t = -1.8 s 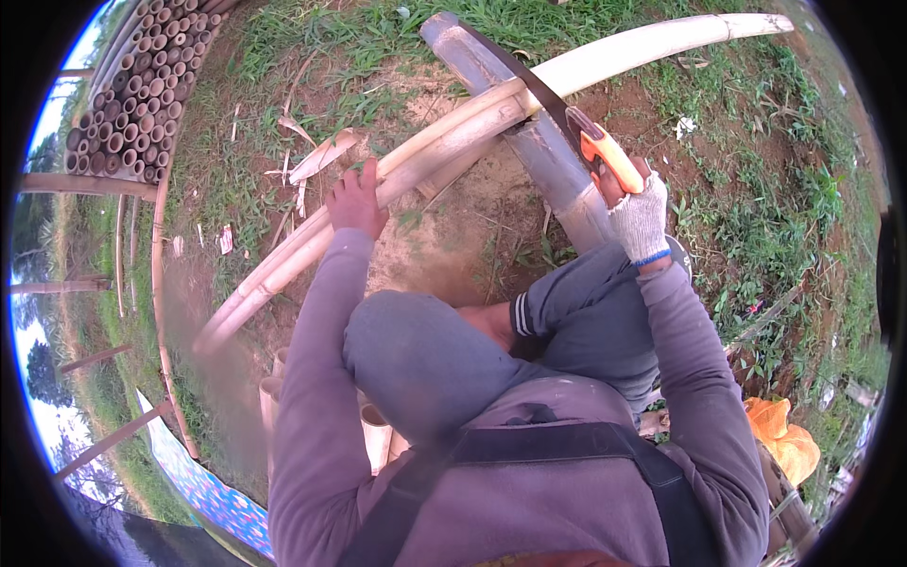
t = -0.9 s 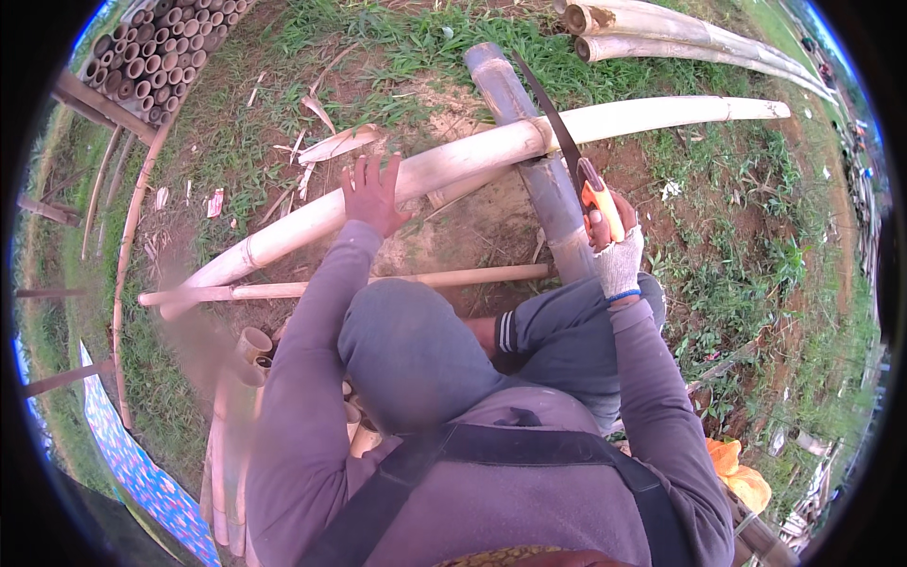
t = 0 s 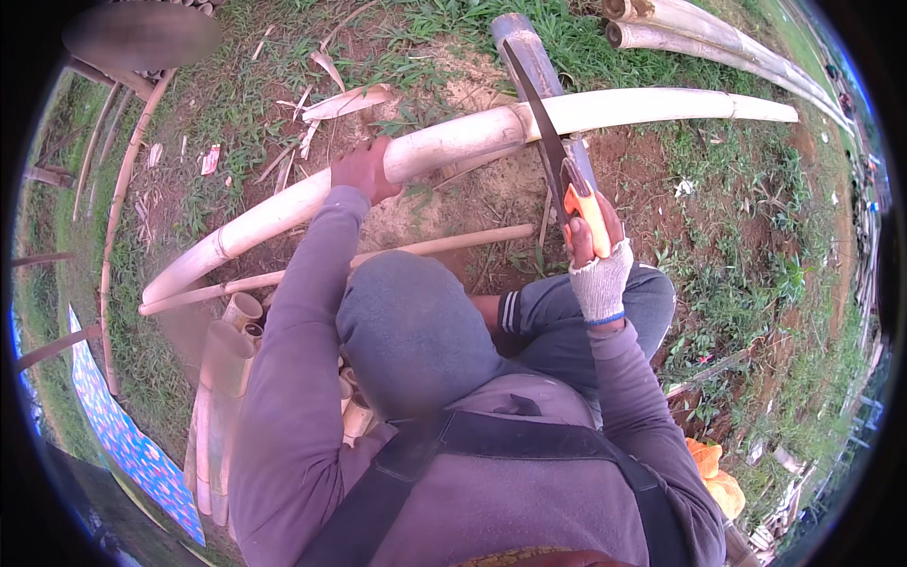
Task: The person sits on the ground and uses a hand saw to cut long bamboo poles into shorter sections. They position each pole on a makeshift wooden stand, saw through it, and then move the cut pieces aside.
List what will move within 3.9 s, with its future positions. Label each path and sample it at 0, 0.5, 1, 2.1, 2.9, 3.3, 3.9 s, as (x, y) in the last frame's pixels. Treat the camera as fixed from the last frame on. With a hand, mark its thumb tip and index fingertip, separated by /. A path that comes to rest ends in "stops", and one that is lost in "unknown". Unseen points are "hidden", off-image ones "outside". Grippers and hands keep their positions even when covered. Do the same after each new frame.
hand saw with orange handle: (564, 167) (555, 133) (556, 131) (553, 131) (560, 147) (550, 117) (543, 104)
left hand: (396, 189)/(384, 142) (398, 182)/(387, 139) (399, 184)/(388, 139) (433, 179)/(419, 125) stops
right hand: (581, 224)/(600, 197) (573, 186)/(590, 162) (578, 186)/(591, 164) (577, 177)/(589, 168) (584, 201)/(593, 205) (576, 175)/(586, 175) (564, 156)/(579, 151)

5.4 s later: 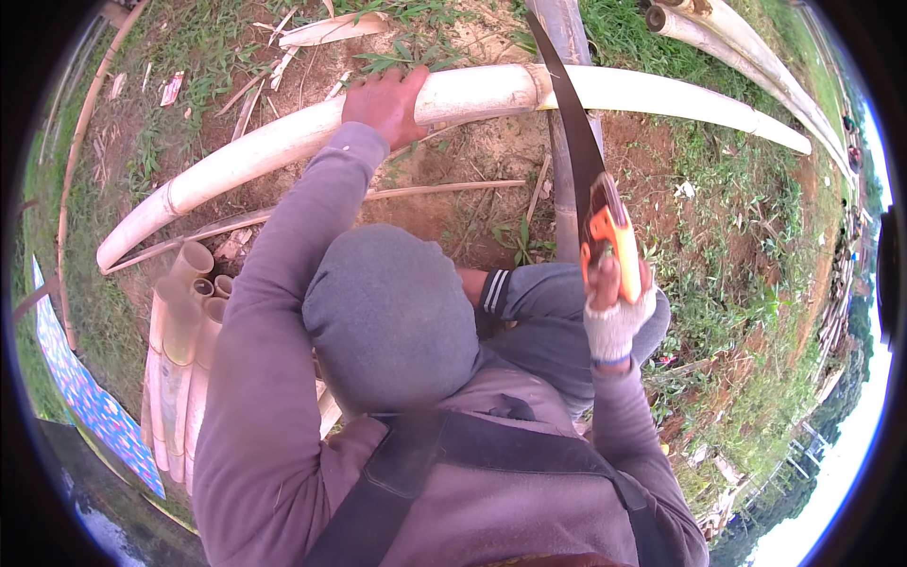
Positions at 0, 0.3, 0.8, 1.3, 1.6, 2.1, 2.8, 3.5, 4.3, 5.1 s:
hand saw with orange handle: (588, 173) (582, 137) (577, 107) (577, 79) (596, 211) (599, 227) (579, 117) (577, 80) (577, 87) (578, 77)
left hand: (416, 129)/(420, 75) (416, 126)/(413, 75) (413, 125)/(416, 71) (417, 125)/(419, 72) (414, 130)/(417, 79) (414, 126)/(415, 75) (419, 125)/(422, 73) (419, 124)/(429, 81) (410, 121)/(418, 54) (407, 122)/(410, 73)
right hand: (600, 253)/(606, 247) (597, 208)/(599, 216) (597, 175)/(608, 174) (587, 138)/(595, 141) (604, 302)/(611, 299) (608, 320)/(614, 315) (595, 189)/(598, 191) (581, 141)/(592, 135) (586, 145)/(593, 138) (588, 120)/(599, 113)

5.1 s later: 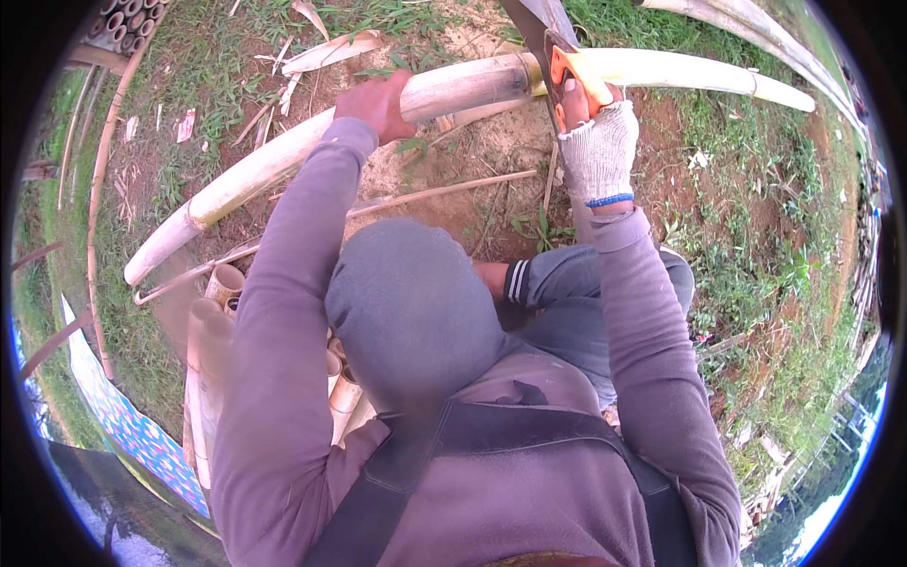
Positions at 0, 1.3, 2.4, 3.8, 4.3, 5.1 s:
hand saw with orange handle: (554, 51) (591, 189) (588, 182) (578, 104) (594, 136) (557, 81)
long thick bamboo pole: (456, 86) (442, 80) (440, 79) (436, 91) (445, 86) (438, 97)
left hand: (407, 123)/(401, 77) (396, 122)/(396, 80) (398, 123)/(404, 85) (393, 137)/(386, 86) (391, 131)/(383, 83) (383, 140)/(375, 85)
right hand: (572, 91)/(582, 82) (611, 283)/(617, 275) (612, 271)/(617, 268) (614, 175)/(623, 170) (628, 201)/(635, 192) (575, 126)/(583, 122)

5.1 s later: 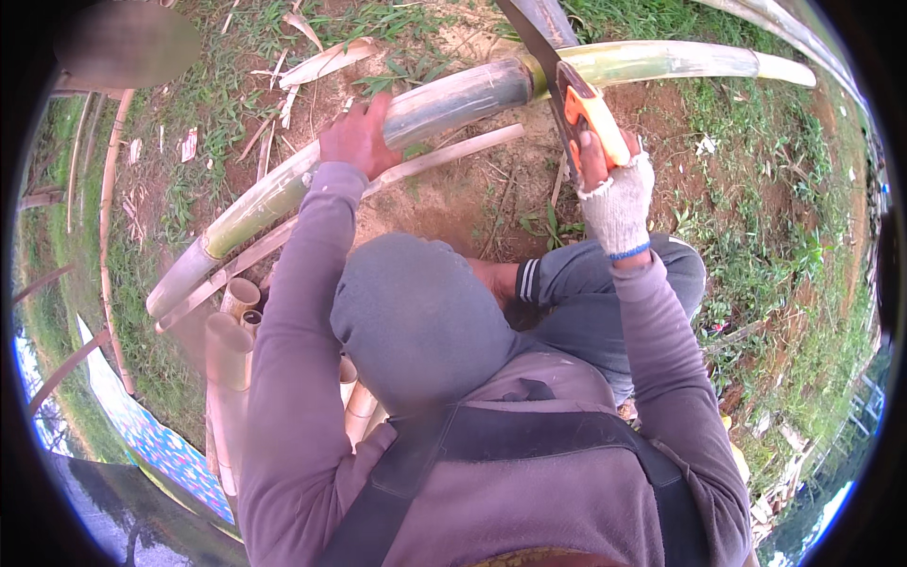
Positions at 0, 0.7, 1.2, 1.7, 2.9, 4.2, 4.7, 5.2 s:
hand saw with orange handle: (564, 85) (578, 105) (565, 89) (553, 57) (602, 166) (562, 69) (556, 60) (602, 177)
left hand: (394, 149)/(382, 94) (397, 142)/(386, 91) (389, 148)/(384, 95) (410, 145)/(398, 95) (405, 139)/(396, 95) (404, 145)/(400, 96) (409, 138)/(403, 82) (425, 132)/(421, 83)
right hand: (585, 131)/(593, 126) (602, 180)/(613, 168) (580, 160)/(594, 151) (576, 105)/(589, 104) (627, 244)/(633, 232) (579, 111)/(592, 106) (570, 91)/(582, 88) (621, 258)/(633, 251)

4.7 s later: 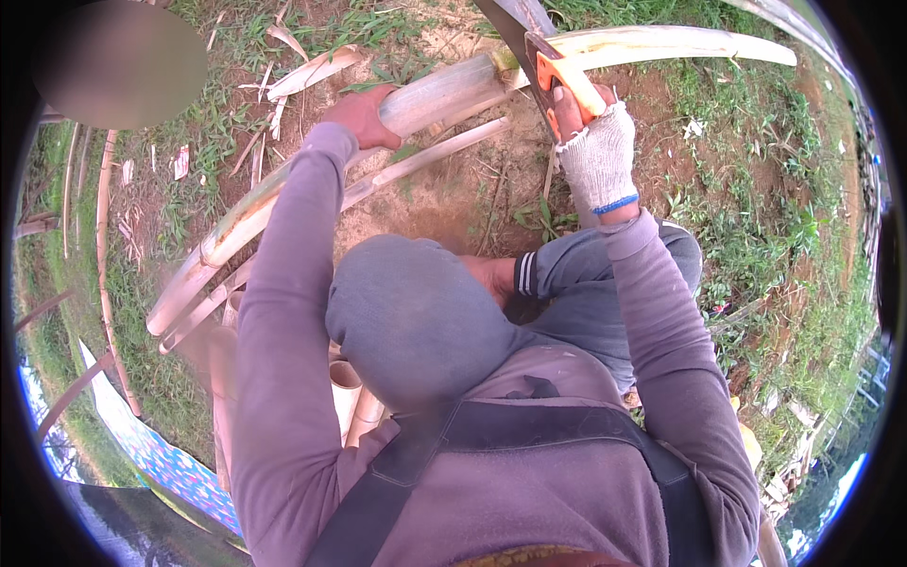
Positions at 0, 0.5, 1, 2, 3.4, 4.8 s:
hand saw with orange handle: (539, 57) (592, 169) (597, 177) (592, 169) (575, 159) (493, 137)
long thick bamboo pole: (434, 96) (439, 97) (444, 94) (445, 94) (436, 102) (280, 254)
left hand: (399, 144)/(390, 89) (415, 137)/(408, 89) (415, 137)/(409, 85) (417, 134)/(409, 88) (412, 142)/(409, 90) (249, 252)/(268, 229)
right hand: (554, 87)/(566, 82) (615, 246)/(627, 239) (615, 246)/(619, 234) (614, 241)/(621, 229) (596, 226)/(597, 213) (558, 138)/(530, 127)

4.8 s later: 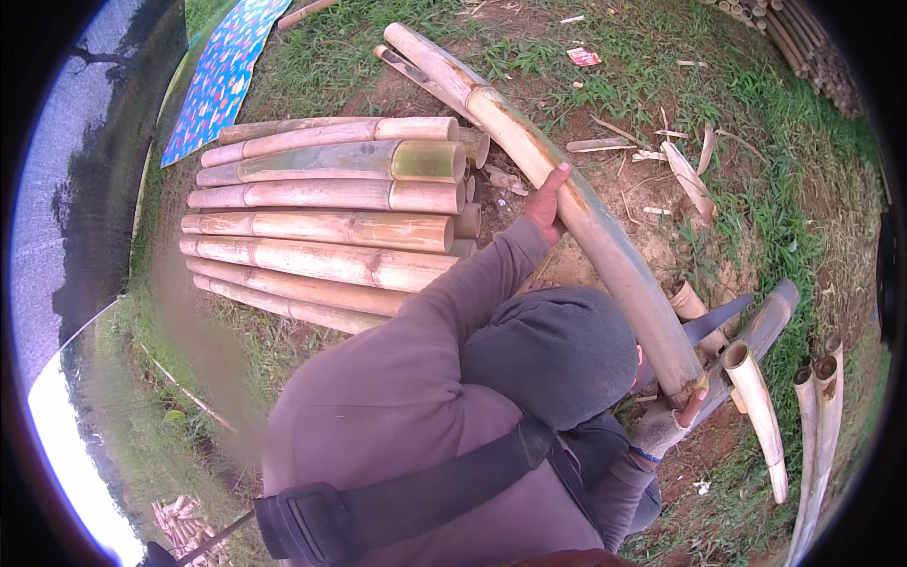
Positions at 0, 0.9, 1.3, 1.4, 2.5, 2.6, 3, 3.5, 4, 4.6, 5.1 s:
long thick bamboo pole: (574, 198) (311, 200) (392, 231) (392, 231) hidden hidden hidden hidden hidden hidden hidden
pale bamboo offcut: (761, 418) (761, 418) (761, 418) (761, 418) (748, 335) (748, 330) (768, 516) hidden hidden hidden hidden
left hand: (563, 162)/(571, 171) (324, 177)/(290, 194) (395, 155)/(363, 137) (502, 166)/(492, 131) (664, 180)/(686, 127) (663, 166)/(673, 113) (821, 318)/(826, 285) outside (710, 354)/(725, 357) (715, 342)/(728, 347) (714, 327)/(735, 318)
right hand: (710, 397)/(702, 373) (668, 363)/(665, 354) (679, 378)/(679, 377) (700, 392)/(697, 392) (772, 375)/(763, 337) (769, 358)/(760, 323) outside/(770, 553) outside (611, 498)/(634, 513) (614, 494)/(637, 515) (661, 467)/(664, 473)

